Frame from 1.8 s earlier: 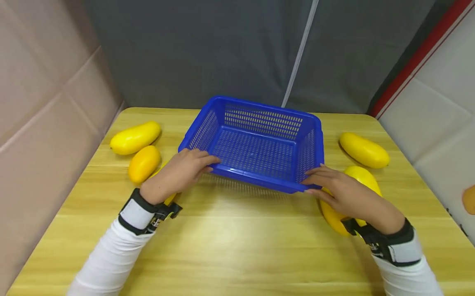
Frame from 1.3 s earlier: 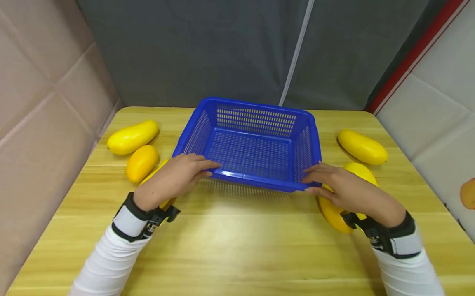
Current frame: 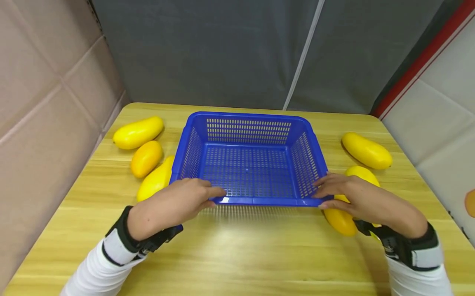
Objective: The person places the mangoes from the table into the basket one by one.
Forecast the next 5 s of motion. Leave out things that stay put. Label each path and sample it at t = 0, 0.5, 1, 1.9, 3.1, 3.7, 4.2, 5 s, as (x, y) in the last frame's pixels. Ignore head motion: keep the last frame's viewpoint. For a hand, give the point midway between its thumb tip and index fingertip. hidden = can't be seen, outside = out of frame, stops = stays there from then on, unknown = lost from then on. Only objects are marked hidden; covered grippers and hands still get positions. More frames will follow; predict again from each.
large yellow mango: (157, 180) (157, 180) (157, 180) (160, 186) (148, 143) (199, 115) (226, 126) (227, 145)
left hand: (219, 204) (209, 184) (166, 157) (171, 176) (150, 143) (200, 114) (227, 124) (232, 145)
right hand: (318, 206) (320, 180) (323, 176) (326, 182) stops

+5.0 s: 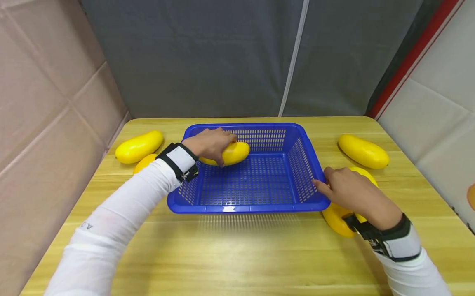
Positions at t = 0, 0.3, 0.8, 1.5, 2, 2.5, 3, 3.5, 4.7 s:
small orange mango: (145, 164) (145, 164) (145, 164) (145, 164) (145, 164) (145, 164) (145, 164) (145, 164) (155, 169)
left hand: (229, 154) (229, 156) (229, 158) (229, 155) (223, 137) (193, 130) (174, 132) (153, 150) (154, 164)

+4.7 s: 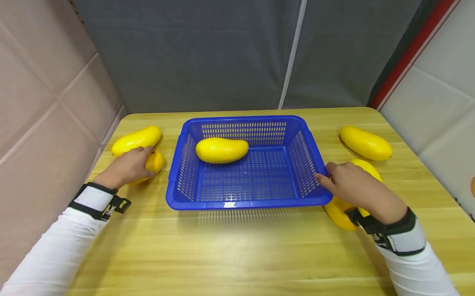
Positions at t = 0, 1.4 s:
small orange mango: (148, 165) (217, 122)
left hand: (152, 161) (219, 122)

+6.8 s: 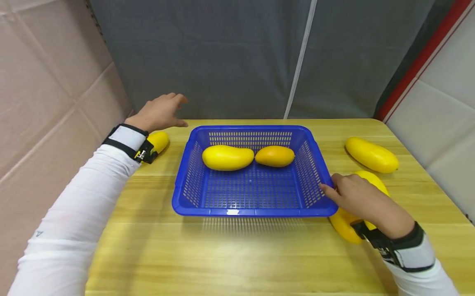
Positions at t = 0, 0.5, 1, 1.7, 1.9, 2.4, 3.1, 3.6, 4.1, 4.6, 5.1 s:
large yellow mango: (154, 143) (154, 143) (154, 143) (143, 146) (144, 147) (143, 132) (166, 109) (198, 114) (225, 132) (237, 151) (238, 166)
left hand: (185, 113) (152, 126) (145, 136) (145, 145) (145, 147) (144, 131) (165, 110) (197, 116) (223, 135) (234, 152) (235, 167)

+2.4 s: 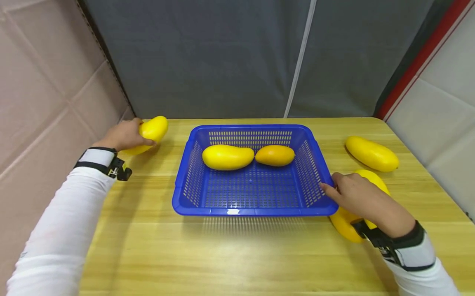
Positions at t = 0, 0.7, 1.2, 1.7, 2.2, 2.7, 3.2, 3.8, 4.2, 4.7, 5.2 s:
large yellow mango: (146, 134) (168, 112) (199, 116) (226, 134) (237, 152) (238, 166) (235, 174) (232, 179) (231, 180) stops
left hand: (146, 133) (167, 112) (198, 118) (223, 136) (234, 152) (236, 167) (235, 174) (234, 180) (231, 183) stops

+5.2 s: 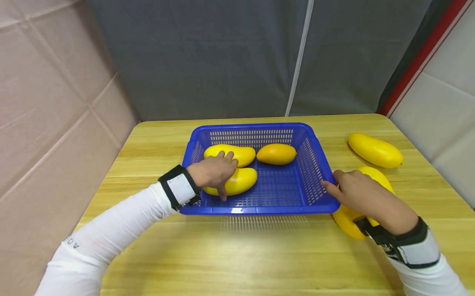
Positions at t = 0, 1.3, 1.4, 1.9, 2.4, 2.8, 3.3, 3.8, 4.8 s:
left hand: (229, 184) (207, 166) (202, 164) (187, 165) (186, 163) (189, 163) stops
right hand: (329, 187) (329, 187) (329, 187) (330, 188) (332, 189) (336, 186) (350, 192) (348, 211) (343, 218)

